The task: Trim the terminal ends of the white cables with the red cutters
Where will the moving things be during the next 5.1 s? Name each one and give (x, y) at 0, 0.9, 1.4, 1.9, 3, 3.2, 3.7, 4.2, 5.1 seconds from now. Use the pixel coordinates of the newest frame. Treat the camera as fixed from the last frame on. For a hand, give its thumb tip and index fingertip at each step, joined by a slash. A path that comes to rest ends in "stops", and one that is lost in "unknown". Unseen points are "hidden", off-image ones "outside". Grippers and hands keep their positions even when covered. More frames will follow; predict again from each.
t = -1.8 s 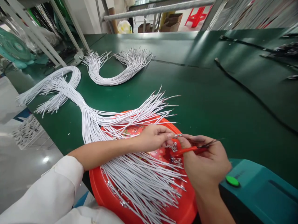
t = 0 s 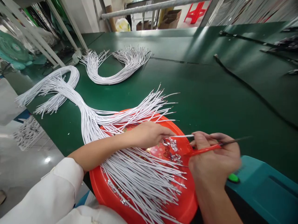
red-handled scissors: (215, 147) (227, 150) (229, 150) (238, 153) (203, 147) (199, 147) (177, 145) (177, 145) (197, 147)
left hand: (164, 135)/(175, 139) (182, 164)/(176, 156) (180, 159)/(176, 156) (178, 171)/(174, 168) (178, 138)/(181, 140) (177, 133)/(179, 137) (172, 134)/(175, 139) (173, 135)/(175, 142) (172, 134)/(173, 137)
right hand: (193, 133)/(211, 136) (212, 134)/(225, 135) (214, 133)/(225, 136) (218, 134)/(235, 136) (186, 134)/(195, 136) (182, 136)/(188, 136) (165, 142)/(166, 139) (169, 143)/(168, 142) (182, 136)/(186, 132)

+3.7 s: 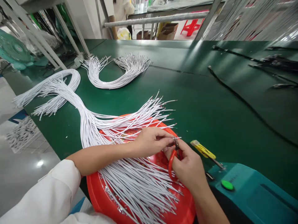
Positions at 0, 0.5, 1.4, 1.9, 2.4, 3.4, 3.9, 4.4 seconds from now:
red-handled scissors: (175, 151) (175, 152) (193, 154) (181, 151) (184, 151) (191, 150) (182, 152) (179, 148)
white cable: (174, 138) (174, 141) (175, 140) (169, 145) (179, 154) (160, 116) (168, 127) (169, 141)
left hand: (170, 141)/(173, 146) (171, 142)/(173, 148) (170, 140)/(171, 143) (162, 146)/(167, 148) (174, 149)/(178, 153) (160, 117)/(161, 116) (169, 126)/(169, 130) (174, 139)/(174, 146)
right hand: (163, 148)/(164, 145) (167, 149)/(166, 148) (179, 143)/(184, 139) (177, 151)/(173, 148) unknown

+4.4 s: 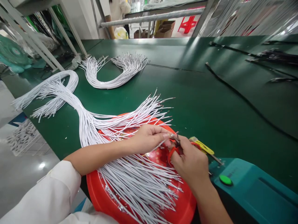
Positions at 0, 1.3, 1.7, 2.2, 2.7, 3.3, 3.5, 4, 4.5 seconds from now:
red-handled scissors: (177, 146) (197, 151) (213, 151) (225, 154) (227, 154) (201, 151) (191, 152) (199, 151) (193, 150)
white cable: (167, 138) (174, 141) (160, 102) hidden hidden hidden hidden hidden hidden
left hand: (172, 136)/(172, 143) (172, 144)/(172, 147) (153, 118)/(157, 107) (170, 174)/(166, 169) (167, 167)/(165, 166) (173, 140)/(173, 141) (169, 141)/(170, 143) (172, 142)/(171, 144) (170, 141)/(169, 146)
right hand: (174, 145)/(172, 138) (180, 139)/(190, 138) (195, 135)/(207, 137) (205, 135)/(218, 138) (207, 135)/(218, 139) (181, 138)/(189, 138) (177, 141)/(182, 141) (182, 137)/(189, 139) (179, 139)/(186, 141)

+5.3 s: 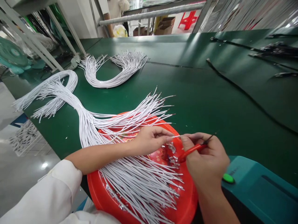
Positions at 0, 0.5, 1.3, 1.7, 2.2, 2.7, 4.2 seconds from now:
red-handled scissors: (197, 147) (174, 146) (174, 147) (195, 147) (188, 148) (191, 148) (194, 147)
right hand: (183, 136)/(188, 138) (164, 143)/(167, 145) (164, 143)/(165, 147) (177, 136)/(182, 135) (175, 138)/(181, 141) (175, 137)/(184, 138) (177, 136)/(187, 137)

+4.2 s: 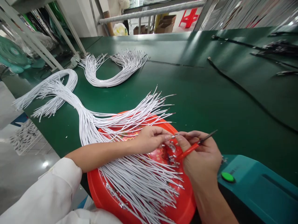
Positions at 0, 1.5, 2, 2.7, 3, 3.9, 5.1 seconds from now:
red-handled scissors: (195, 146) (176, 147) (176, 147) (188, 148) (195, 147) (195, 144) (186, 143)
white cable: (174, 136) (172, 133) (171, 134) (171, 130) (174, 135) (173, 137) (173, 140)
left hand: (171, 137)/(171, 141) (170, 133)/(170, 138) (171, 135)/(169, 141) (171, 131)/(169, 135) (171, 136)/(172, 139) (169, 138)/(169, 139) (172, 142)/(172, 143)
right hand: (177, 135)/(187, 136) (167, 144)/(167, 145) (166, 144)/(168, 147) (172, 138)/(176, 137) (177, 136)/(185, 135) (180, 132)/(184, 133) (174, 137)/(178, 136)

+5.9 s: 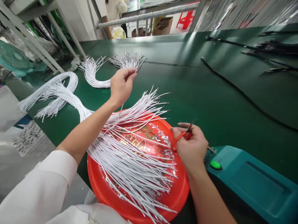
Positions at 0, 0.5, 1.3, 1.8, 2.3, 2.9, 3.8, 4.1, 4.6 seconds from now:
red-handled scissors: (184, 134) (204, 138) (186, 138) (183, 139) (181, 139) (180, 140) (164, 141) stops
white cable: hidden hidden (166, 134) (167, 133) (164, 132) (165, 134) (161, 129) (162, 131) (161, 132)
left hand: (136, 78)/(138, 75) (170, 148)/(167, 143) (165, 136)/(164, 139) (163, 135)/(165, 137) (162, 133)/(163, 135) (164, 137)/(164, 139) (162, 132)/(165, 131) (162, 134)/(165, 134) (161, 134)/(164, 135)
right hand: (173, 128)/(178, 125) (193, 126)/(198, 127) (169, 129)/(177, 130) (170, 128)/(178, 130) (168, 129)/(176, 132) (167, 130)/(174, 132) (156, 138)/(158, 139) (157, 138)/(160, 142) (156, 138)/(160, 143)

